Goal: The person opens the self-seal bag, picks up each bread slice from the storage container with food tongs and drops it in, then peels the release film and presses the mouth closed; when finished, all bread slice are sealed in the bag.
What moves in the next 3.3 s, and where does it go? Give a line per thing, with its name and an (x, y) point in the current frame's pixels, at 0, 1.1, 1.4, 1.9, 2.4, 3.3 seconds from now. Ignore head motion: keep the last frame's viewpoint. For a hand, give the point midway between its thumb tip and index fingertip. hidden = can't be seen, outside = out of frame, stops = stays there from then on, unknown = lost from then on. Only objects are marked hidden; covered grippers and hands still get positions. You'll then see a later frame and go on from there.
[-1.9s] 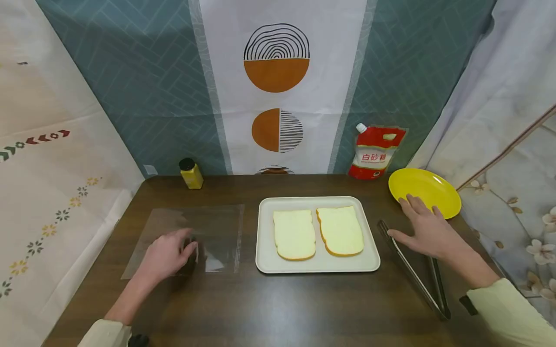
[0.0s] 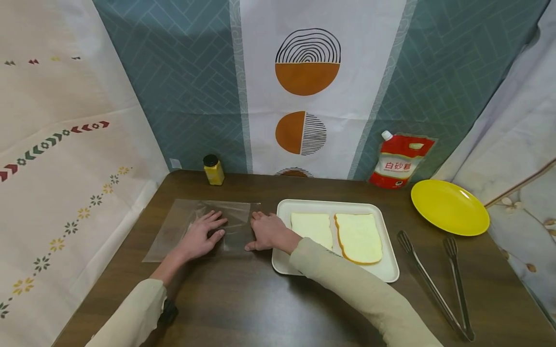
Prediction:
left hand: (222, 226) (216, 223) (212, 217) (212, 214) (216, 222) (213, 216)

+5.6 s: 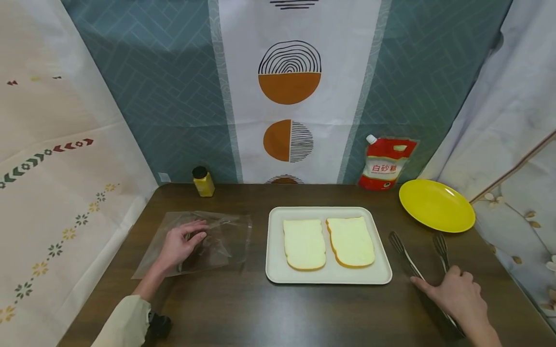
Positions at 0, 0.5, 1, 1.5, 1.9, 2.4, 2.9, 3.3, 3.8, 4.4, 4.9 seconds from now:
metal food tongs: (436, 281) (437, 283) (417, 285) (386, 292) (373, 293) (367, 290) (368, 290) (371, 288) (382, 287) (368, 269) (329, 261)
slice of white bread: (351, 241) (351, 241) (351, 241) (351, 241) (351, 241) (351, 241) (350, 241) (355, 236) (353, 235) (322, 228) (271, 237)
right hand: (431, 279) (432, 281) (414, 277) (384, 287) (371, 294) (364, 291) (365, 292) (368, 292) (377, 284) (361, 268) (320, 258)

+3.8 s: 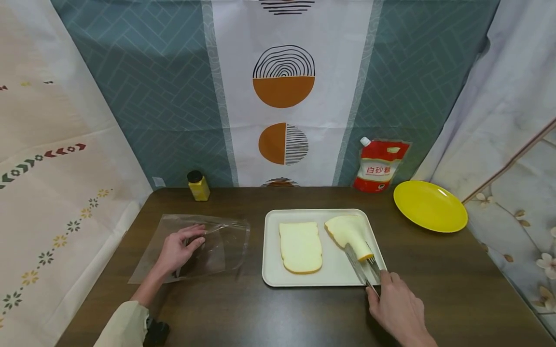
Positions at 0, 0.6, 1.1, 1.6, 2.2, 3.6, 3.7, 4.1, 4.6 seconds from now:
metal food tongs: (378, 288) (364, 270) (326, 263) (298, 254) (274, 249) (256, 246) (254, 245) (249, 244) (247, 242)
slice of white bread: (349, 236) (318, 230) (267, 240) (241, 247) (222, 246) (206, 242) (205, 243) (203, 241) (202, 238)
right hand: (373, 285) (358, 269) (316, 260) (290, 256) (266, 250) (247, 244) (246, 244) (242, 243) (240, 240)

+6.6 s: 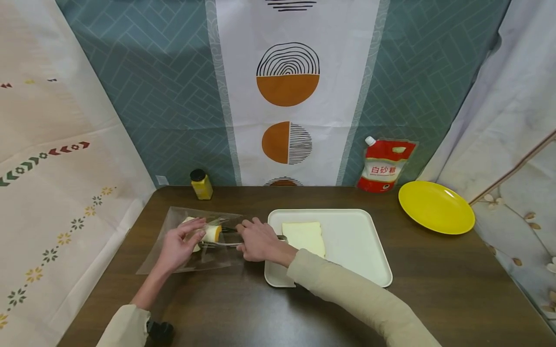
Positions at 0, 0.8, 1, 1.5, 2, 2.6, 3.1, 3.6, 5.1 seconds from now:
metal food tongs: (242, 238) (236, 239) (235, 239) (235, 239) (237, 238) (248, 237) (285, 246) (306, 260) (314, 300)
right hand: (234, 239) (229, 240) (229, 240) (228, 238) (231, 238) (244, 238) (274, 243) (299, 258) (308, 296)

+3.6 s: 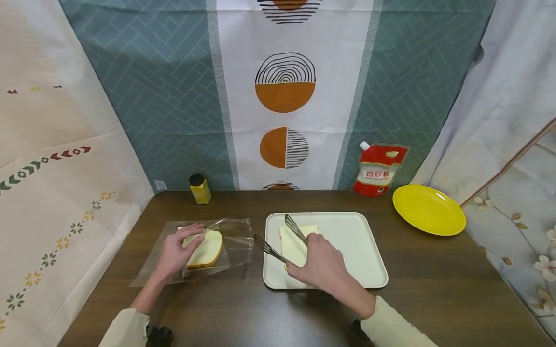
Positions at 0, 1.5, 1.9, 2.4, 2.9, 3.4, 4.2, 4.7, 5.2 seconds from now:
metal food tongs: (304, 260) (312, 300) (313, 298) (325, 292) (331, 285) (332, 285) (346, 280) (353, 265) (332, 253)
slice of white bread: (298, 246) (298, 246) (298, 246) (302, 246) (302, 244) (302, 243) (303, 237) (295, 240) (273, 240)
right hand: (297, 259) (306, 296) (307, 292) (318, 286) (325, 281) (325, 281) (336, 274) (341, 261) (322, 252)

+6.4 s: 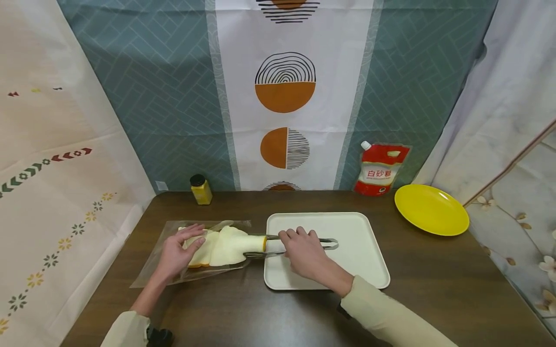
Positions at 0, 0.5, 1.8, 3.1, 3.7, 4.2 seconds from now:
metal food tongs: (289, 247) (273, 248) (250, 246) (242, 246) (238, 247) (237, 247)
slice of white bread: (233, 246) (219, 246) (207, 242) (201, 241) stops
right hand: (281, 246) (264, 247) (243, 245) (235, 245) (231, 245) (229, 243)

